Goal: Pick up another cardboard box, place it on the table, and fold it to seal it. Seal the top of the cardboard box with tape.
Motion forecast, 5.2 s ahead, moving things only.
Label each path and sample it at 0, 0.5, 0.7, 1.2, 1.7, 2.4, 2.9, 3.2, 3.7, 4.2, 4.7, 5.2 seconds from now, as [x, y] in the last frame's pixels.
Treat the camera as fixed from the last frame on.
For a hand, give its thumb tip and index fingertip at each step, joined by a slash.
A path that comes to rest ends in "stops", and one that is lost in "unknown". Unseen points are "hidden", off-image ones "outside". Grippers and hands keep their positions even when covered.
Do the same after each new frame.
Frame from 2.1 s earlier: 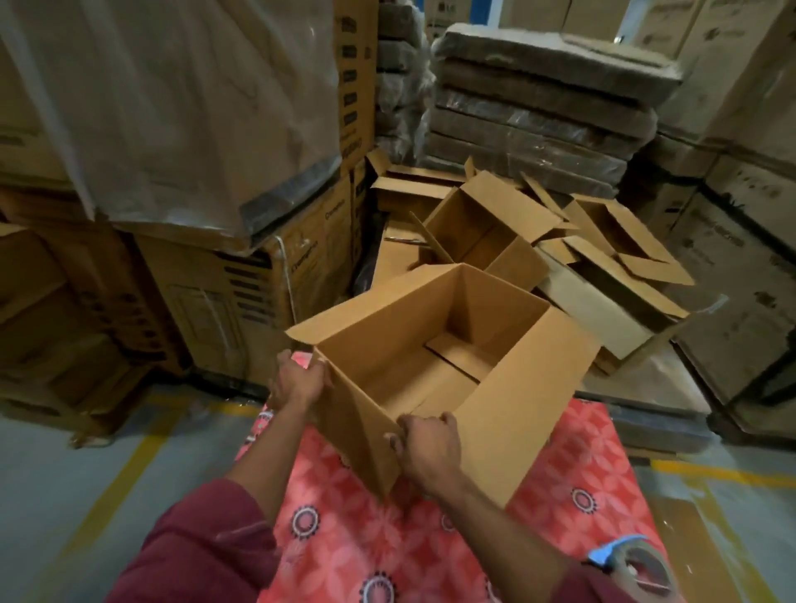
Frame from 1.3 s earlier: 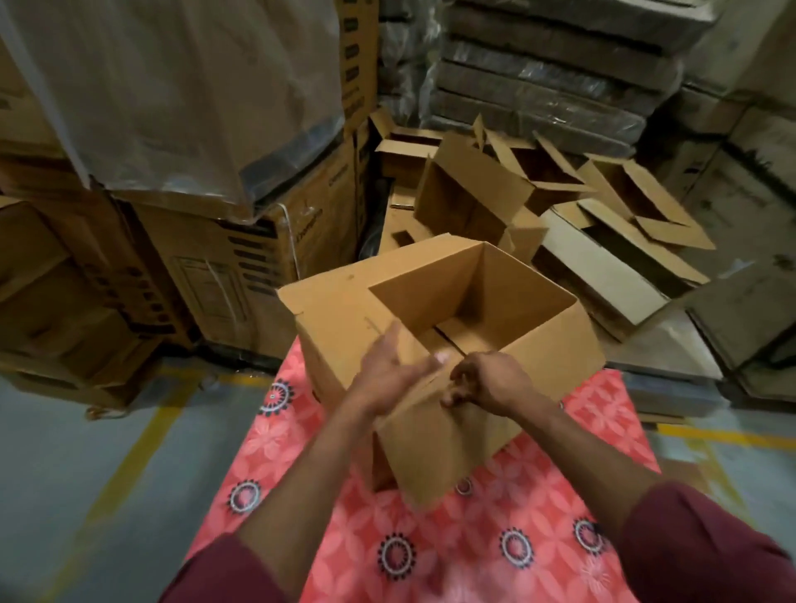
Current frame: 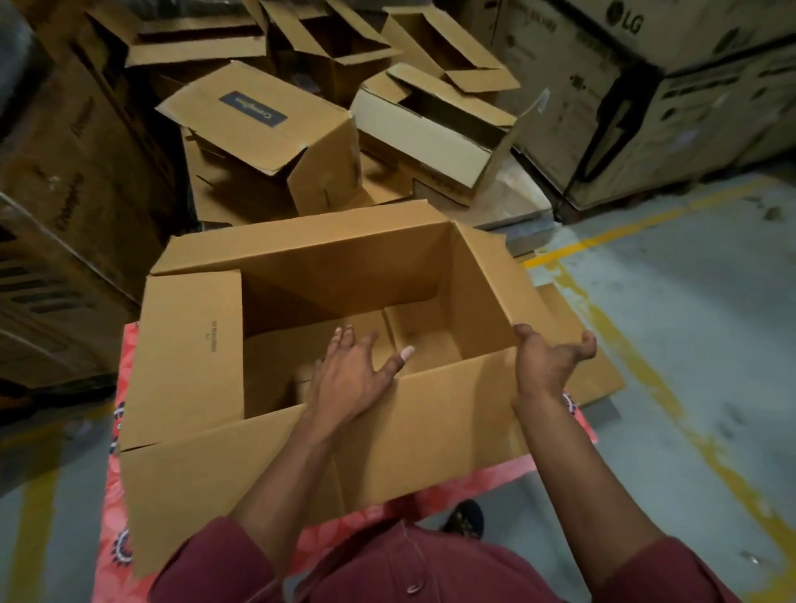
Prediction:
brown cardboard box: [348, 367] [333, 369] [335, 365] [332, 335] [325, 360] [328, 356] [321, 345] [314, 358] [295, 376] [321, 367] [338, 364] [328, 354]
blue tape dispenser with clear tape roll: [515, 372] [515, 372] [515, 372] [515, 372] [515, 372] [515, 372] hidden hidden hidden [528, 359] [524, 369] [559, 248]
left hand: [406, 347]/[374, 329] [394, 350]/[374, 332] [397, 354]/[379, 331] [409, 317]/[388, 278] [340, 337]/[325, 300] [226, 370]/[205, 347] [196, 382]/[159, 350] [183, 376]/[73, 346] [400, 369]/[363, 347] [482, 319]/[432, 293] [486, 319]/[429, 297] [461, 317]/[398, 291]
right hand: [519, 325]/[584, 332] [434, 467]/[427, 384] [460, 493]/[411, 391] [415, 299]/[411, 297] [392, 319]/[383, 315] [220, 261]/[244, 248] [207, 248]/[229, 228] [238, 299]/[240, 268] [433, 324]/[412, 295] [538, 347]/[519, 326] [518, 358]/[501, 355] [550, 246]/[553, 236]

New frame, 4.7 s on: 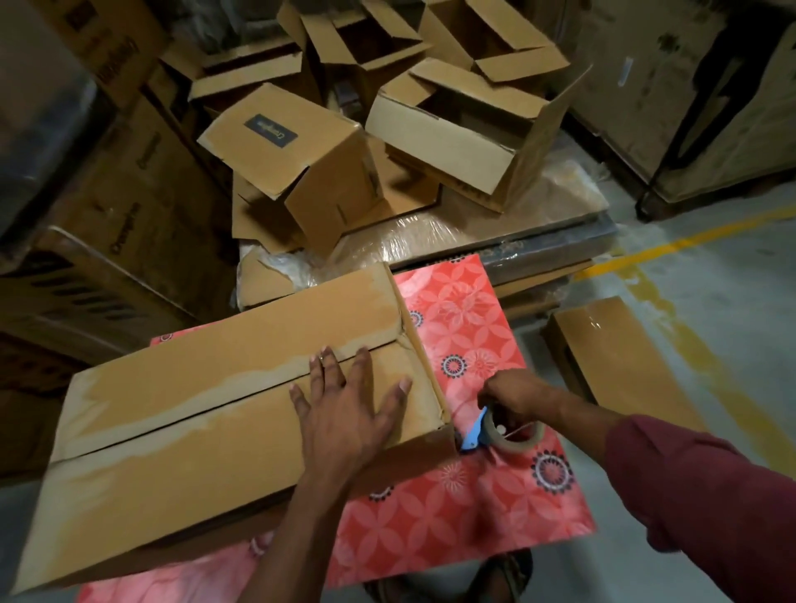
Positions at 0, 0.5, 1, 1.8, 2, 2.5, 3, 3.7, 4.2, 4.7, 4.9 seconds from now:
brown cardboard box: [249, 416] [239, 405] [226, 421] [226, 421] [226, 421] [226, 421] [226, 421] [221, 421] [178, 434] [204, 427] [209, 427]
blue tape dispenser with clear tape roll: [500, 426] [483, 309] [179, 340] [99, 391] [96, 412] [31, 400] [111, 422] [134, 431] [122, 442] [116, 437] [151, 428]
left hand: [402, 382]/[360, 345] [355, 384]/[321, 339] [32, 365]/[134, 362] [39, 420]/[38, 411] [3, 432]/outside outside [20, 473]/[23, 468] [87, 469]/[78, 485] [18, 484]/[32, 463] [67, 527]/[60, 439] [65, 531]/[68, 439]
right hand: [497, 411]/[481, 403] [487, 296]/[488, 284] [161, 340]/[118, 317] [51, 428]/[22, 366] [46, 458]/[11, 374] outside [64, 460]/[39, 400] [88, 461]/[69, 409] [60, 476]/[44, 433] [50, 468]/[61, 447] [86, 460]/[94, 439]

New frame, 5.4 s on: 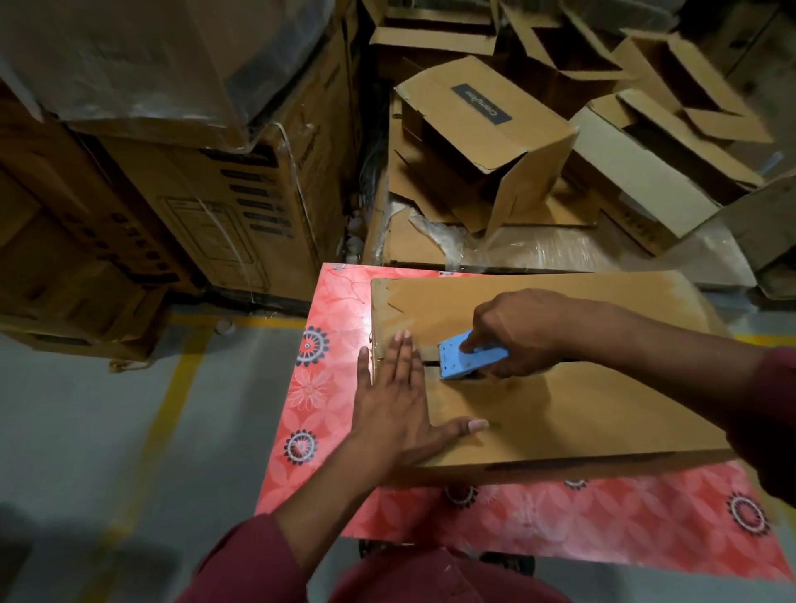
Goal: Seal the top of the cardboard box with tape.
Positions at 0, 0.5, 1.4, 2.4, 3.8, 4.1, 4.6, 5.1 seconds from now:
brown cardboard box: [553, 377] [510, 388] [526, 383] [546, 383] [545, 420] [550, 418] [554, 418] [548, 429]
blue tape dispenser with clear tape roll: [473, 357] [412, 368] [503, 369] [497, 371] [584, 398] [638, 407] [680, 399] [763, 403]
left hand: [480, 420]/[413, 342] [397, 429]/[362, 345] [443, 437]/[407, 352] [420, 410]/[387, 340] [504, 350]/[470, 325] [503, 349]/[470, 323] [560, 323]/[515, 301] [672, 339]/[616, 330]
right hand: [485, 377]/[458, 346] [433, 383]/[419, 375] [528, 390]/[493, 368] [534, 389]/[505, 378] [633, 413]/[576, 392] [687, 424]/[628, 401] [743, 415]/[661, 398] outside/[750, 405]

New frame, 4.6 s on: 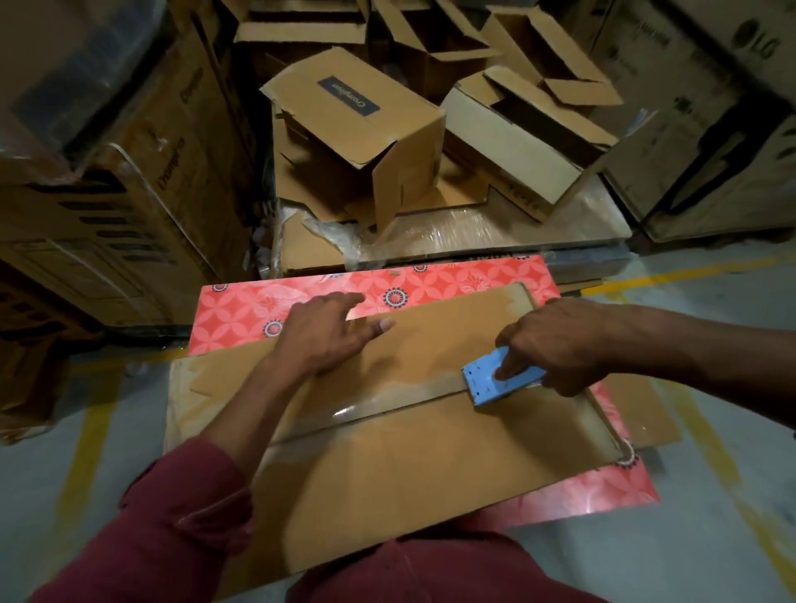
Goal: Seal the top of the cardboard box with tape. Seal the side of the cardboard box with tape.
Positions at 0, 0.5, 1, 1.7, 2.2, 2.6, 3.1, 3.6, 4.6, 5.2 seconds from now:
brown cardboard box: [386, 420] [387, 429] [403, 414] [416, 416] [435, 411] [447, 410] [420, 436] [390, 451] [386, 459] [398, 449]
blue tape dispenser with clear tape roll: [500, 375] [587, 367] [704, 338] [634, 372] [619, 397] [595, 399] hidden hidden hidden hidden
left hand: [390, 321]/[363, 302] [501, 315]/[465, 313] [507, 309]/[471, 299] [528, 314]/[477, 314] [527, 300]/[474, 295] [491, 302]/[448, 294] [195, 382]/[163, 374] [218, 450]/[195, 426] [207, 460]/[217, 440] [223, 452]/[202, 429]
right hand: [547, 381]/[487, 376] [612, 374]/[554, 370] [695, 360]/[658, 348] [631, 373]/[605, 365] [613, 389]/[586, 378] [574, 382]/[565, 383] [501, 337]/[494, 317] [235, 589]/[260, 477] [183, 590]/[210, 468] [225, 573]/[263, 448]

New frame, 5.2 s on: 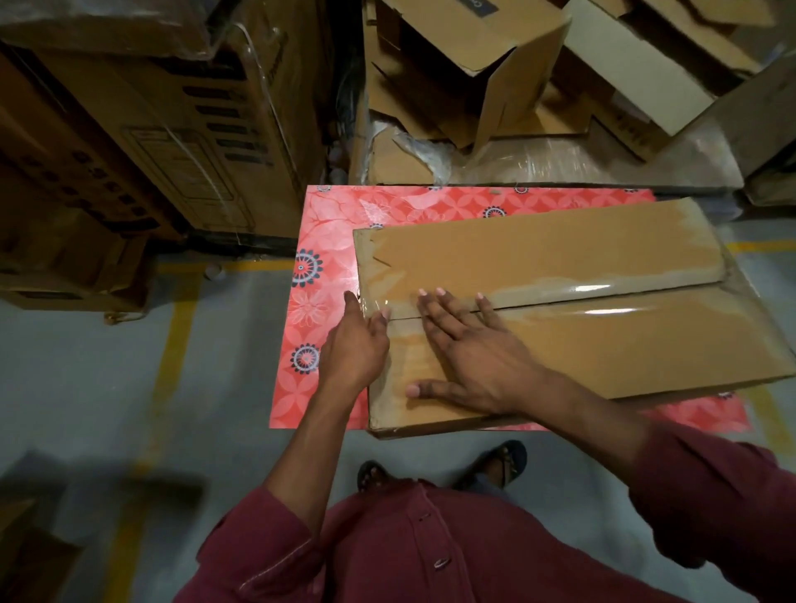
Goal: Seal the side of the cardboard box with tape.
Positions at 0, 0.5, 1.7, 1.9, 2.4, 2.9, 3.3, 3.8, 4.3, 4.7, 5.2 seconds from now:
brown cardboard box: [560, 313] [504, 300] [507, 307] [466, 300] [441, 290] [437, 284] [437, 281] [471, 275] [492, 272] [499, 272] [487, 270]
left hand: [382, 305]/[354, 289] [363, 299]/[359, 266] [430, 337]/[392, 267] [459, 331]/[424, 270] [452, 331]/[420, 268] [549, 316]/[502, 258] [594, 338]/[549, 262] [677, 356]/[629, 272] [716, 346]/[650, 269] [712, 349]/[644, 273] [654, 284]/[583, 243]
right hand: [411, 386]/[422, 304] [339, 350]/[356, 282] [493, 346]/[478, 318] [463, 329]/[448, 317] [539, 314]/[512, 292] [558, 325]/[538, 282] [591, 317]/[575, 270] [657, 281]/[632, 278] [630, 291]/[617, 287] [643, 286]/[614, 282] [657, 218]/[639, 207]

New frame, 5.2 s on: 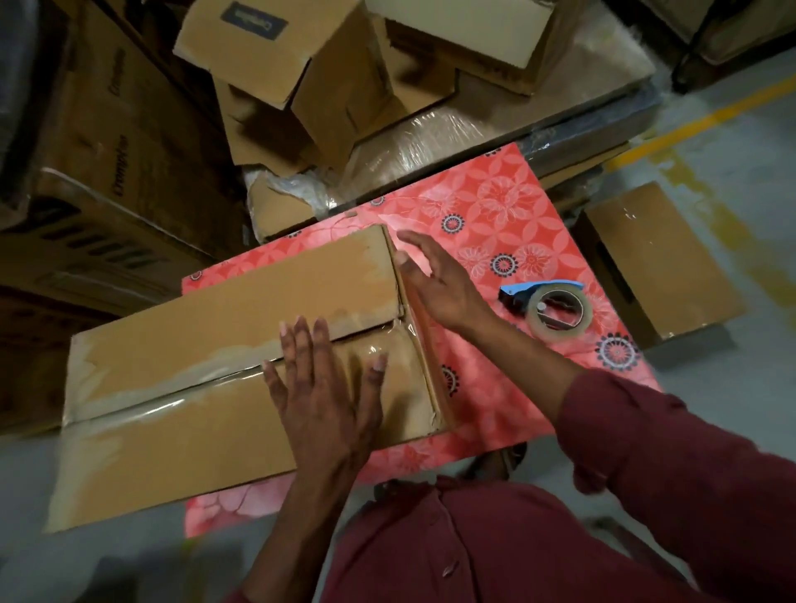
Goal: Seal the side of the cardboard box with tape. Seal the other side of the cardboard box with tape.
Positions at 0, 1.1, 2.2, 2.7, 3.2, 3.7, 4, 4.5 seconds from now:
brown cardboard box: [249, 373] [297, 301] [304, 304] stops
blue tape dispenser with clear tape roll: [551, 308] [551, 308] [549, 310] [556, 309] [481, 289] [275, 447] [342, 390] [373, 374]
left hand: [373, 356]/[315, 320] [312, 386]/[287, 335] [521, 345]/[530, 348] [489, 298]/[531, 318] [436, 292]/[459, 288] [238, 463]/[253, 463] [233, 500]/[245, 495] [239, 473]/[260, 472]
right hand: [398, 253]/[397, 235] [399, 332]/[415, 292] [561, 300]/[540, 271] [571, 301]/[551, 286] [520, 304]/[490, 265] [289, 485]/[265, 430] [358, 427]/[321, 369] [386, 406]/[348, 356]

